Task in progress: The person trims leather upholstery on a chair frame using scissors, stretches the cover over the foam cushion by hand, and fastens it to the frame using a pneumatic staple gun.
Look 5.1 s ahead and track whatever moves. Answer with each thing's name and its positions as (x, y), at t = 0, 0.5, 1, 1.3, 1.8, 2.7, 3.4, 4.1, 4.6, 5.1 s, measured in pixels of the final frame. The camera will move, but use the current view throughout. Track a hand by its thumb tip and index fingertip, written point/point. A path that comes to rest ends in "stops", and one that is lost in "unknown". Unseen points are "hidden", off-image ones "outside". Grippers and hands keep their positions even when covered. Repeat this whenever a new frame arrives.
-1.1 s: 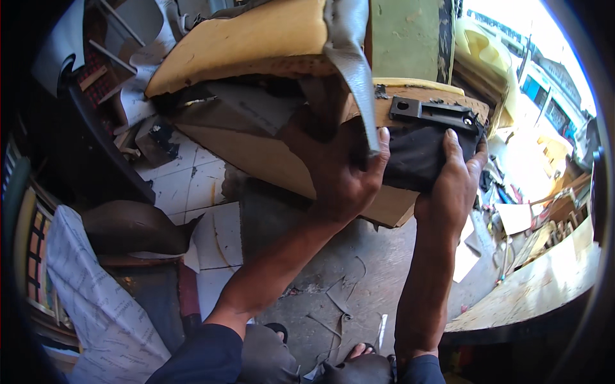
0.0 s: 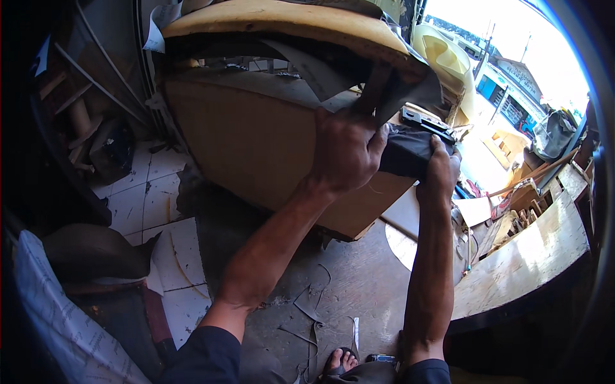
grey leather upholstery cover: (408, 82) (379, 79) (377, 74) (374, 75) (392, 76) (394, 80) (386, 81) (360, 77) (360, 66) (376, 60)
pneumatic staple gun: (381, 360) (381, 360) (381, 360) (381, 360) (381, 360) (359, 159) (378, 199) (415, 328) stops
wooden chair frame with foam padding: (279, 134) (304, 144) (300, 152) (294, 145) (294, 145) (294, 145) (294, 145) (294, 145) (300, 147) (299, 143)
left hand: (385, 127)/(378, 128) (353, 117)/(345, 118) (346, 105)/(338, 100) (345, 106)/(337, 95) (357, 104)/(348, 93) (363, 102)/(366, 79) (351, 109)/(348, 94) (337, 120)/(331, 99) (358, 119)/(341, 104) (365, 101)/(356, 85)
right hand: (436, 135)/(446, 139) (437, 133)/(442, 133) (440, 131)/(441, 133) (414, 281)/(422, 272) (371, 376)/(388, 375) (395, 185)/(390, 144) (401, 219)/(398, 193) (425, 192)/(436, 177) (385, 123)/(388, 115) (380, 115)/(383, 108)

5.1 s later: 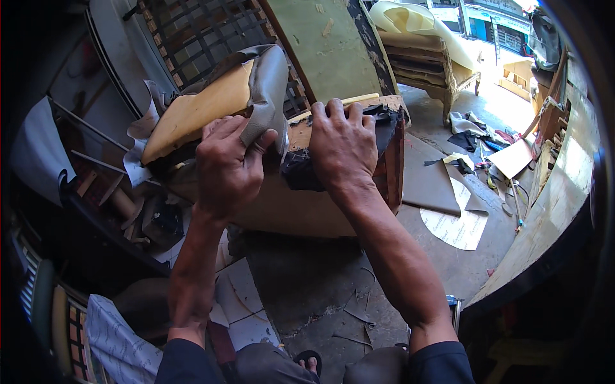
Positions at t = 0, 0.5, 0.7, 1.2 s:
wooden chair frame with foam padding: (279, 173) (272, 182) (271, 183) (257, 187)
left hand: (273, 130)/(266, 121) (278, 113)/(264, 130) (258, 110)/(262, 130) (255, 114)/(245, 118)
right hand: (324, 123)/(327, 115) (315, 127)/(323, 120) (314, 129)/(321, 122) (311, 129)/(314, 109)

